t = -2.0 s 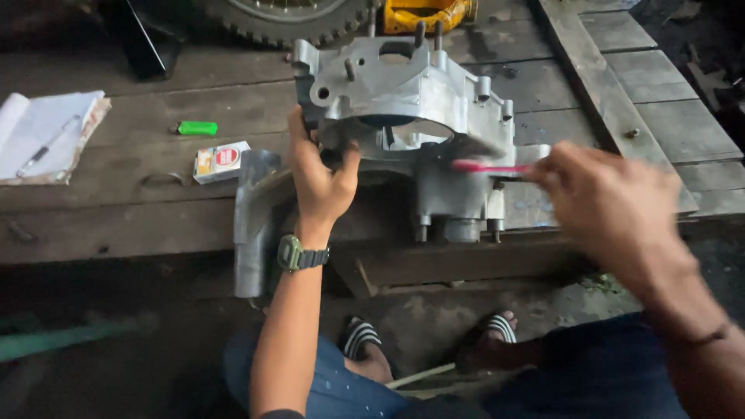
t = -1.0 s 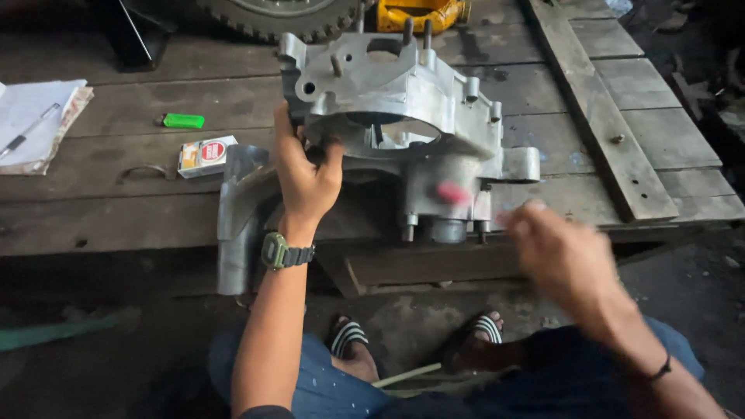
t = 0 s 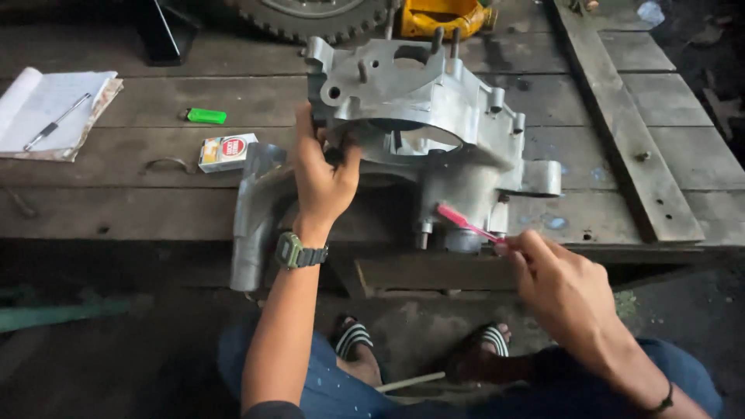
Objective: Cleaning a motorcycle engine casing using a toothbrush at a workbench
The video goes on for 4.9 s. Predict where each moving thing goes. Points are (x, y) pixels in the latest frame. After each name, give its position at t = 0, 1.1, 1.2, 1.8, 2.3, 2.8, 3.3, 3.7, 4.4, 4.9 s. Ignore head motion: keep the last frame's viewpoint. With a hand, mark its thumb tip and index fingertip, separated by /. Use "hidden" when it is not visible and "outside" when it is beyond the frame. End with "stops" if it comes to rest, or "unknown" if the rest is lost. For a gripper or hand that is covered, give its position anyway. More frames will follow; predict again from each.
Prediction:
pink toothbrush: (475, 229) (480, 229) (505, 203) (510, 204) (512, 198) (522, 217) (537, 194) (523, 200) (533, 185) (529, 172)
left hand: (351, 134)/(335, 118) (349, 132)/(332, 119) (351, 129)/(334, 116) (349, 134)/(331, 106) (348, 131)/(338, 111) (351, 123)/(336, 112) (347, 126)/(334, 86) (340, 121)/(346, 84) (338, 126)/(354, 81) (344, 125)/(355, 118)
right hand: (509, 258)/(513, 252) (514, 260)/(522, 259) (536, 227)/(547, 241) (539, 234)/(547, 236) (534, 228)/(542, 225) (550, 256)/(551, 245) (544, 256)/(547, 206) (523, 271)/(530, 212) (523, 260)/(540, 197) (523, 244)/(532, 183)

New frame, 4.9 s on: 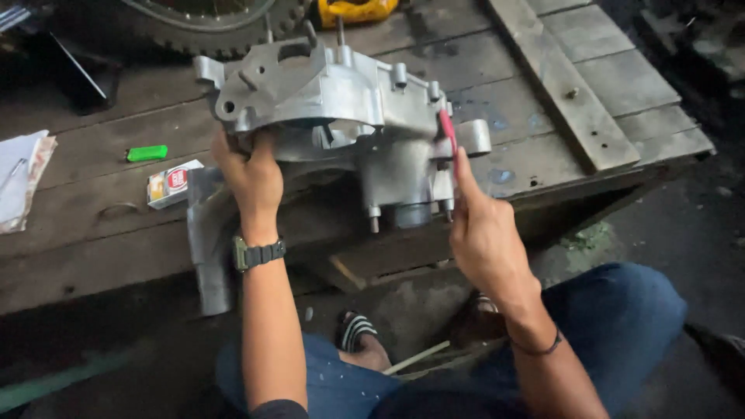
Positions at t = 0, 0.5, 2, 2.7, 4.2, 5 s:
pink toothbrush: (452, 140) (454, 162) (433, 138) (427, 142) (417, 140) (433, 122)
left hand: (263, 136)/(270, 128) (262, 136)/(249, 112) (262, 134)/(265, 101) (264, 132)/(268, 106) (270, 140)/(263, 119) (271, 141)/(267, 127)
right hand: (463, 209)/(457, 149) (468, 229)/(462, 172) (447, 216)/(441, 148) (441, 209)/(434, 150) (438, 219)/(431, 152) (447, 187)/(445, 127)

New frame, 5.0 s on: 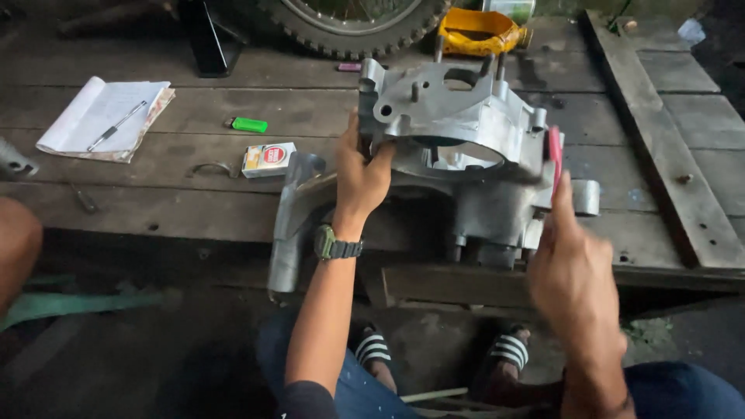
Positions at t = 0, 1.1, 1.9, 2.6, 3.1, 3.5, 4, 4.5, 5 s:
pink toothbrush: (556, 162) (556, 167) (553, 154) (560, 158) (554, 150) (559, 189) (504, 238) (535, 224) (505, 227)
left hand: (390, 141)/(391, 127) (387, 138)/(394, 126) (391, 137)/(398, 123) (390, 139)/(397, 118) (388, 142)/(394, 121) (387, 138)/(393, 114) (383, 142)/(384, 139) (394, 136)/(387, 109) (389, 138)/(387, 112)
right hand: (553, 230)/(565, 170) (556, 239)/(564, 177) (556, 225)/(563, 167) (559, 227)/(571, 169) (553, 225)/(563, 163) (563, 281)/(568, 202) (549, 328)/(521, 244) (587, 261)/(568, 242) (530, 229)/(538, 208)

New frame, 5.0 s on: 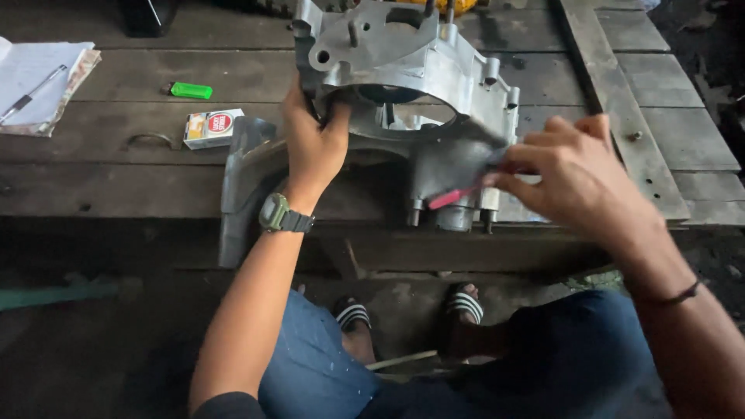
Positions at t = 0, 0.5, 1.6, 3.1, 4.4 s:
pink toothbrush: (466, 192) (474, 192) (474, 190) (501, 163) (492, 179)
left hand: (339, 97)/(336, 67) (342, 97)/(334, 62) (338, 104)/(334, 69) (337, 106)/(323, 52) (365, 119)/(309, 46)
right hand: (490, 193)/(498, 171) (500, 191)/(504, 172) (493, 147)/(521, 158) (532, 126)/(551, 133) (525, 136)/(542, 145)

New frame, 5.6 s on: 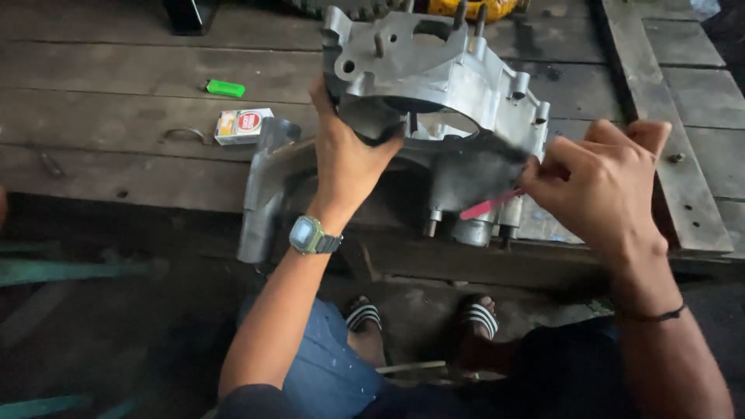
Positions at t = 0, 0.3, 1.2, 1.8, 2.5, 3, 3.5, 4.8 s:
pink toothbrush: (494, 204) (487, 208) (503, 204) (502, 208) (539, 185) (510, 202) (495, 218) (530, 177)
left hand: (403, 129)/(331, 71) (403, 123)/(342, 76) (376, 115)/(344, 67) (377, 104)/(369, 89) (361, 109)/(363, 90) (360, 111)/(358, 85) (358, 112)/(359, 98) (358, 110)/(361, 87)
right hand: (531, 156)/(557, 185) (509, 168)/(543, 186) (545, 162)/(554, 180) (539, 164)/(555, 185) (592, 137)/(606, 168) (549, 155)/(569, 171) (529, 167)/(555, 194) (587, 136)/(603, 155)

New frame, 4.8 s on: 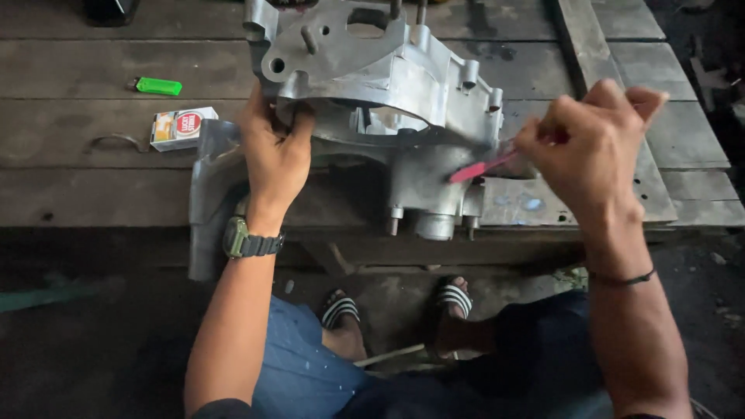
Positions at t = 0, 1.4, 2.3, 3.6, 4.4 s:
pink toothbrush: (487, 165) (459, 182) (479, 162) (470, 180) (490, 170)
left hand: (301, 109)/(301, 84) (310, 109)/(302, 75) (316, 104)/(295, 64) (338, 101)/(297, 63) (343, 101)/(303, 64)
right hand: (537, 121)/(554, 140) (474, 151)/(508, 143) (503, 128)/(532, 136) (495, 147)/(522, 157) (527, 131)/(550, 155)

